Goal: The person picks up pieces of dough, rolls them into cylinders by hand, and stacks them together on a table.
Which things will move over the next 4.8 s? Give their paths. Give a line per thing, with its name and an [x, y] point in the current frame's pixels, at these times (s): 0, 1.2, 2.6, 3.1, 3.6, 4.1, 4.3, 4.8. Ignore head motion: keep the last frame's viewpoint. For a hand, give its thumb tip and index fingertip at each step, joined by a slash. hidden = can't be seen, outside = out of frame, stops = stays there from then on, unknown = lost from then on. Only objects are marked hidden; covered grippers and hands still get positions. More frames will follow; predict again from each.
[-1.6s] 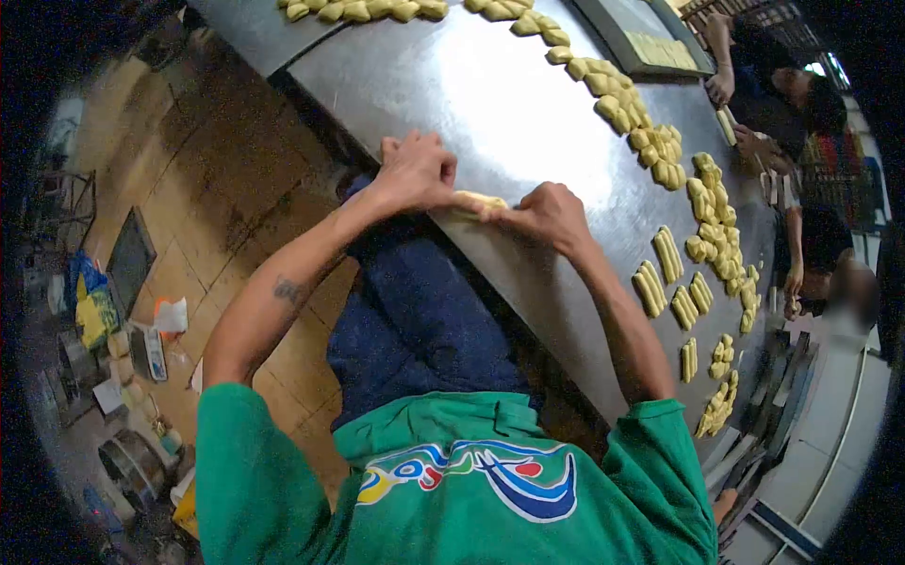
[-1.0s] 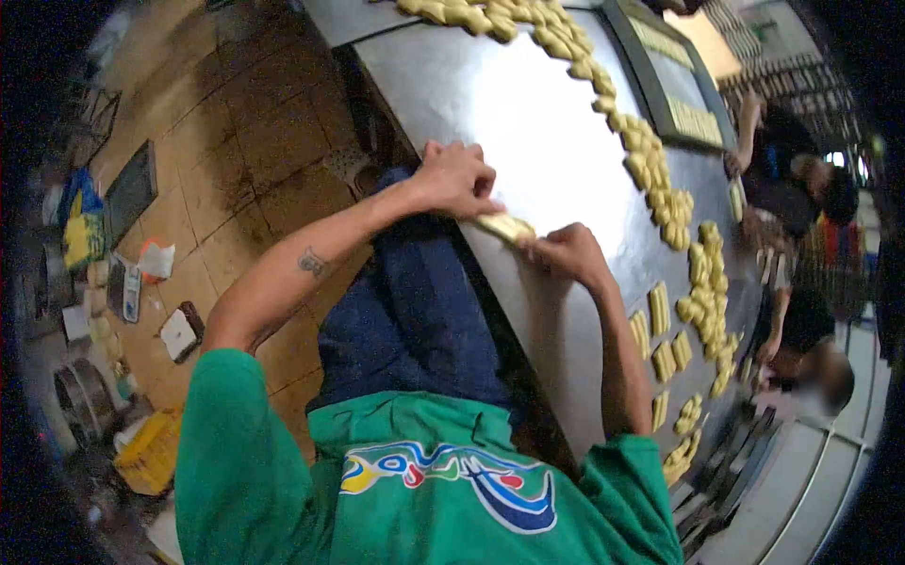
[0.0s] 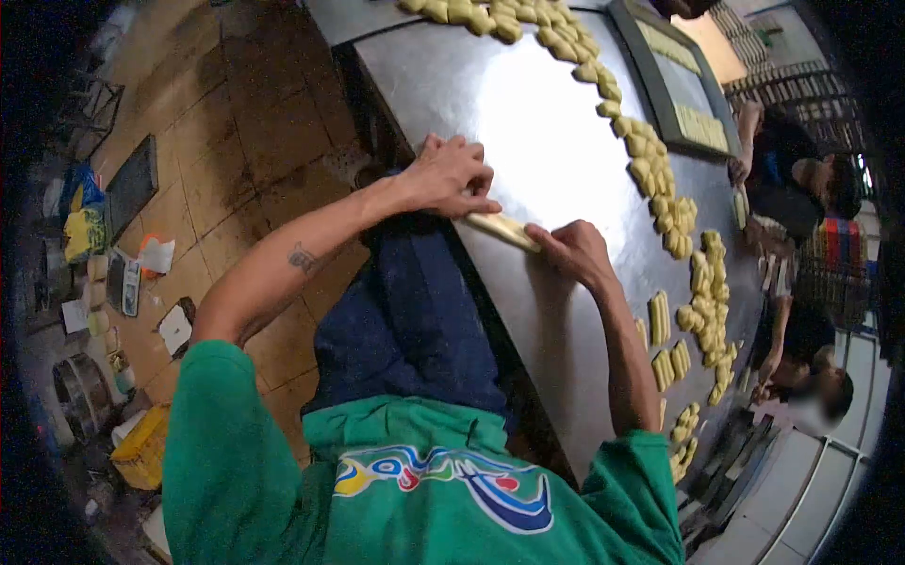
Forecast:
pale yellow dough piece: [621, 126] [621, 126] [521, 164] [525, 183] [504, 179] [505, 182] [503, 178] [510, 177]
left hand: [492, 219]/[470, 192] [512, 172]/[483, 169] [529, 167]/[533, 163] [535, 174]/[531, 175] [496, 168]/[475, 151] stops
right hand: [525, 231]/[551, 255] [594, 145]/[609, 147] [557, 171]/[546, 162] [551, 171]/[548, 172] [529, 178]/[537, 193] [522, 177]/[555, 202] [528, 181]/[551, 197] [532, 195]/[553, 196]

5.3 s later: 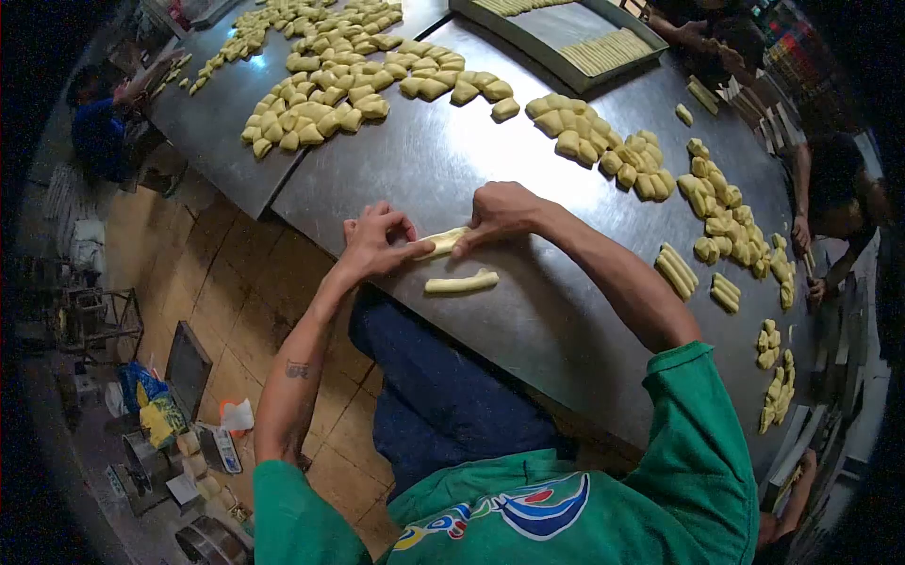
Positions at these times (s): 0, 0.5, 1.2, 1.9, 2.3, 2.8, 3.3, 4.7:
pale yellow dough piece: [444, 243] [438, 242] [438, 233] [459, 266] stops
pale yellow dough piece: [505, 109] [505, 109] [505, 109] [505, 109] [505, 109] [505, 109] [568, 170] [451, 245]
left hand: [430, 251]/[406, 240] [419, 236]/[397, 233] [417, 216]/[394, 219] [427, 279]/[429, 268] [428, 283]/[431, 269] [441, 209]/[437, 196] [563, 180]/[566, 159] [444, 240]/[423, 235]
right hand: [455, 244]/[496, 228] [454, 242]/[499, 230] [448, 220]/[491, 216] [507, 272]/[493, 259] [496, 270]/[490, 263] [501, 275]/[498, 268] [580, 213]/[565, 210] [447, 236]/[467, 227]

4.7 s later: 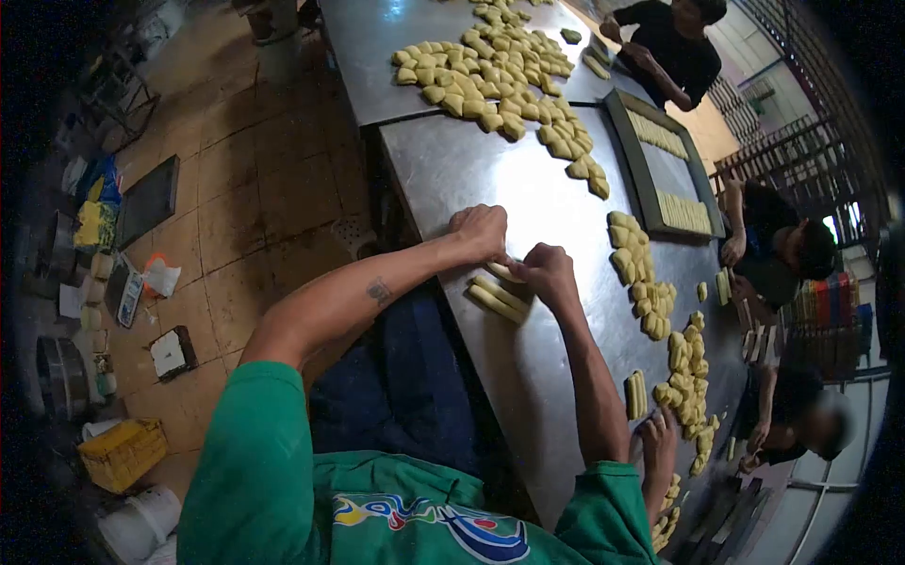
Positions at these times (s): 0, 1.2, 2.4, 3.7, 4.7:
left hand: [505, 264]/[490, 248] [505, 248]/[482, 233] [503, 247]/[481, 231] [506, 227]/[496, 218] [489, 273]/[494, 265]
right hand: [513, 262]/[528, 266] [518, 258]/[540, 283] [522, 265]/[541, 293] [539, 249]/[553, 272] [535, 310]/[534, 294]

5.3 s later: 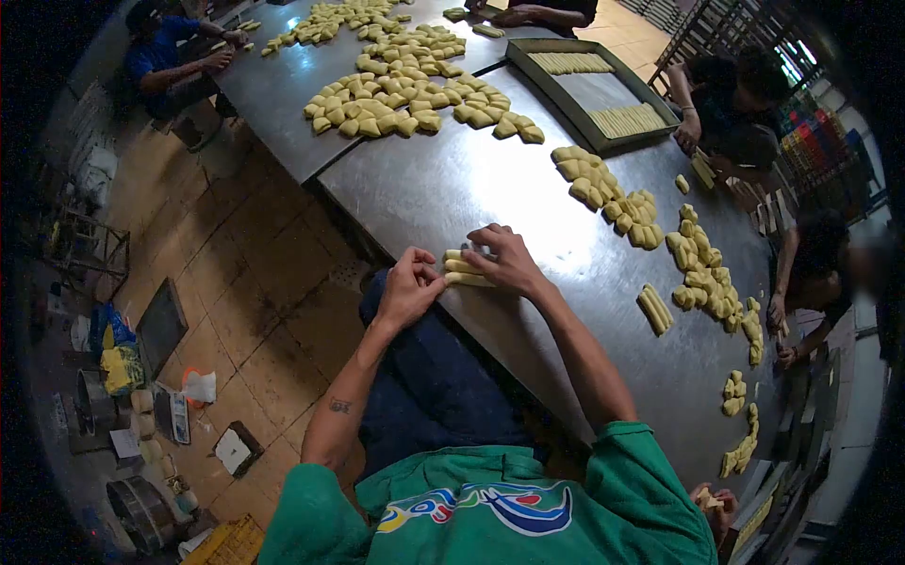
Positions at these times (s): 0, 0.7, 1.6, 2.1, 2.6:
pale yellow dough piece: [468, 280] [467, 274] [536, 329] [705, 388] [675, 397]
pale yellow dough piece: [464, 266] [467, 268] [539, 320] [708, 380] [680, 391]
pale yellow dough piece: [462, 256] [469, 262] [540, 312] [711, 372] [683, 385]
left hand: [447, 279]/[432, 263] [459, 287]/[463, 258] [510, 311]/[511, 300] [483, 279]/[490, 280] [345, 253]/[350, 250]
right hand: [470, 256]/[471, 241] [476, 292]/[475, 256] [590, 321]/[584, 313] [729, 377]/[725, 374] [719, 388]/[709, 400]

